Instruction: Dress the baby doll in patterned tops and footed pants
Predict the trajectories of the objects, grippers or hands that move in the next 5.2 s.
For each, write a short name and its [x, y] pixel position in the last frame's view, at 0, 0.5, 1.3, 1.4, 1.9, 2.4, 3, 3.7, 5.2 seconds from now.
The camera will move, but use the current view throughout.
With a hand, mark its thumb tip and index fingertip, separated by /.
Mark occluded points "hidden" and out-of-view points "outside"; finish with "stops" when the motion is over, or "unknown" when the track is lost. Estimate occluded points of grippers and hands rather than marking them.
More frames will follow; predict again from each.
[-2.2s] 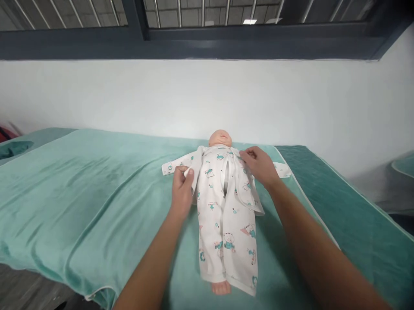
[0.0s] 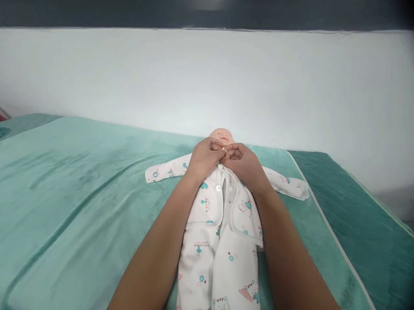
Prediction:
left hand: [224, 154]/[223, 147] [223, 157]/[223, 146] [222, 160]/[224, 149] [221, 159]/[225, 149] [221, 156]/[224, 150] [220, 154]/[226, 152] [218, 154]/[226, 153] [217, 154]/[226, 153] [229, 169]/[226, 171]
right hand: [221, 160]/[225, 151] [221, 159]/[225, 151] [220, 160]/[225, 151] [221, 161]/[224, 151] [230, 156]/[230, 150] [235, 159]/[227, 158] [236, 158]/[225, 156] [238, 159]/[228, 157] [232, 172]/[235, 177]

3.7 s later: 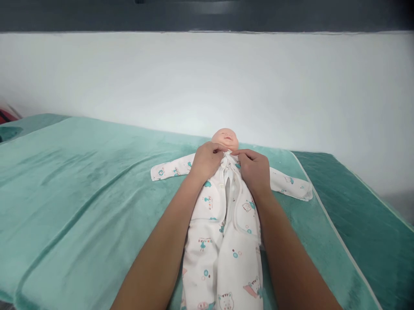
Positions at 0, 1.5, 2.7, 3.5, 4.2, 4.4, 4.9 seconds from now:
white patterned baby top: [227, 185] [228, 191] [226, 194] [225, 191] [224, 194] stops
left hand: [221, 153]/[230, 152] [234, 166]/[230, 169] [237, 173]/[229, 172] [226, 198]/[222, 197] [232, 189]/[226, 189] [232, 189]/[225, 188] [236, 193]/[224, 190]
right hand: [242, 158]/[232, 156] [237, 169]/[239, 175] [226, 182]/[229, 173] [232, 194]/[250, 210] [227, 178]/[235, 199] [225, 178]/[236, 203] [229, 174]/[232, 190]

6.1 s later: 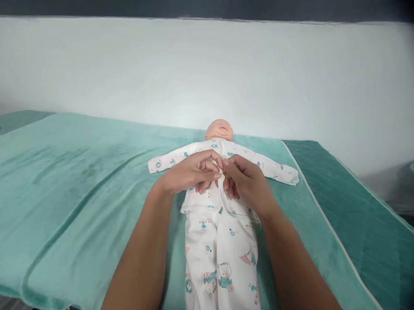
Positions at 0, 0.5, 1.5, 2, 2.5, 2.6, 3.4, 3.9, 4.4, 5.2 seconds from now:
white patterned baby pants: [221, 258] [221, 258] [221, 258] [221, 258] [221, 258] [221, 258] [221, 255] [220, 262] [220, 259] [224, 269]
left hand: [224, 176]/[221, 170] [224, 176]/[219, 172] [178, 162]/[183, 156] [155, 174]/[156, 159] [144, 174]/[152, 159] [147, 180]/[154, 164] [181, 217]/[183, 216] [186, 303]/[189, 290] outside outside
right hand: [222, 161]/[226, 177] [220, 168]/[224, 171] [250, 160]/[249, 152] [290, 183]/[291, 175] [297, 186]/[294, 179] [296, 190]/[294, 182] outside outside outside outside

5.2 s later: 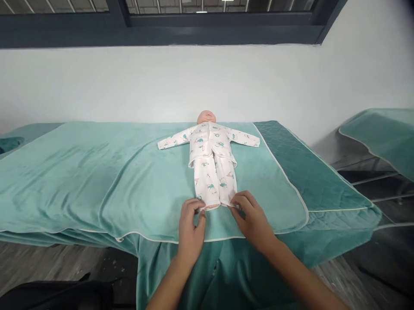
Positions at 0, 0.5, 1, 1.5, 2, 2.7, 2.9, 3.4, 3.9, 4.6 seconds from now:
white patterned baby top: [211, 140] [211, 140] [210, 140] [210, 134] [208, 134] [206, 135] [206, 134] [207, 132] [209, 133] [210, 137]
white patterned baby pants: [215, 181] [215, 182] [215, 183] [213, 174] [214, 174] [213, 173] [213, 173] [214, 170] stops
left hand: [202, 211]/[205, 207] [182, 179]/[181, 175] [198, 148]/[198, 146] [199, 140]/[198, 138] [193, 159]/[193, 147] [192, 155]/[195, 151] [202, 153]/[203, 144] [207, 145]/[210, 146] [200, 148]/[204, 148] [211, 187]/[211, 179]
right hand: [232, 206]/[230, 205] [245, 178]/[246, 171] [226, 142]/[223, 144] [225, 136]/[219, 134] [230, 151]/[229, 148] [229, 158]/[229, 154] [220, 153]/[219, 148] [220, 144]/[217, 142] [221, 150]/[218, 154] [230, 194]/[229, 187]

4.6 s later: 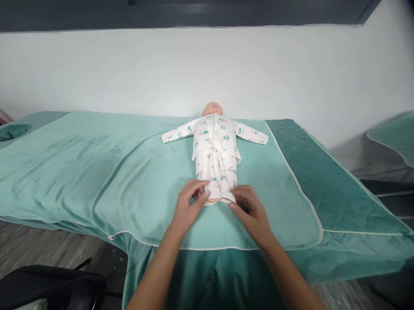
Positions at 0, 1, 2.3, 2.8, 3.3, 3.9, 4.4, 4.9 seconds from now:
crumpled white clothes bundle: [36, 305] hidden outside outside [77, 247] [217, 227] [269, 172] [286, 170]
left hand: [209, 193]/[210, 184] [215, 200]/[217, 194] [35, 305]/[19, 300] unknown
right hand: [231, 203]/[230, 195] [240, 199]/[241, 199] [255, 209]/[257, 208] [252, 211]/[251, 211] [190, 296]/[200, 187] [206, 242]/[230, 170] [271, 181]/[287, 155] [272, 167]/[286, 151]

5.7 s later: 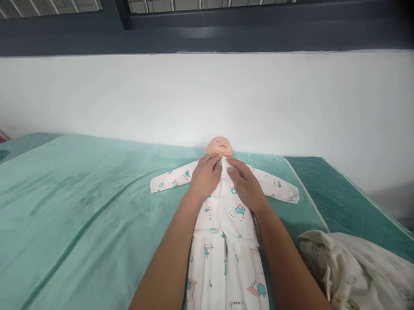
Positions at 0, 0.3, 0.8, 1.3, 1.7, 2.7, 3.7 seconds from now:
left hand: [220, 163]/[225, 159] [220, 163]/[225, 159] [219, 163]/[228, 159] [219, 164]/[229, 161] [219, 165]/[230, 162] [220, 164]/[229, 159] [219, 175]/[222, 176]

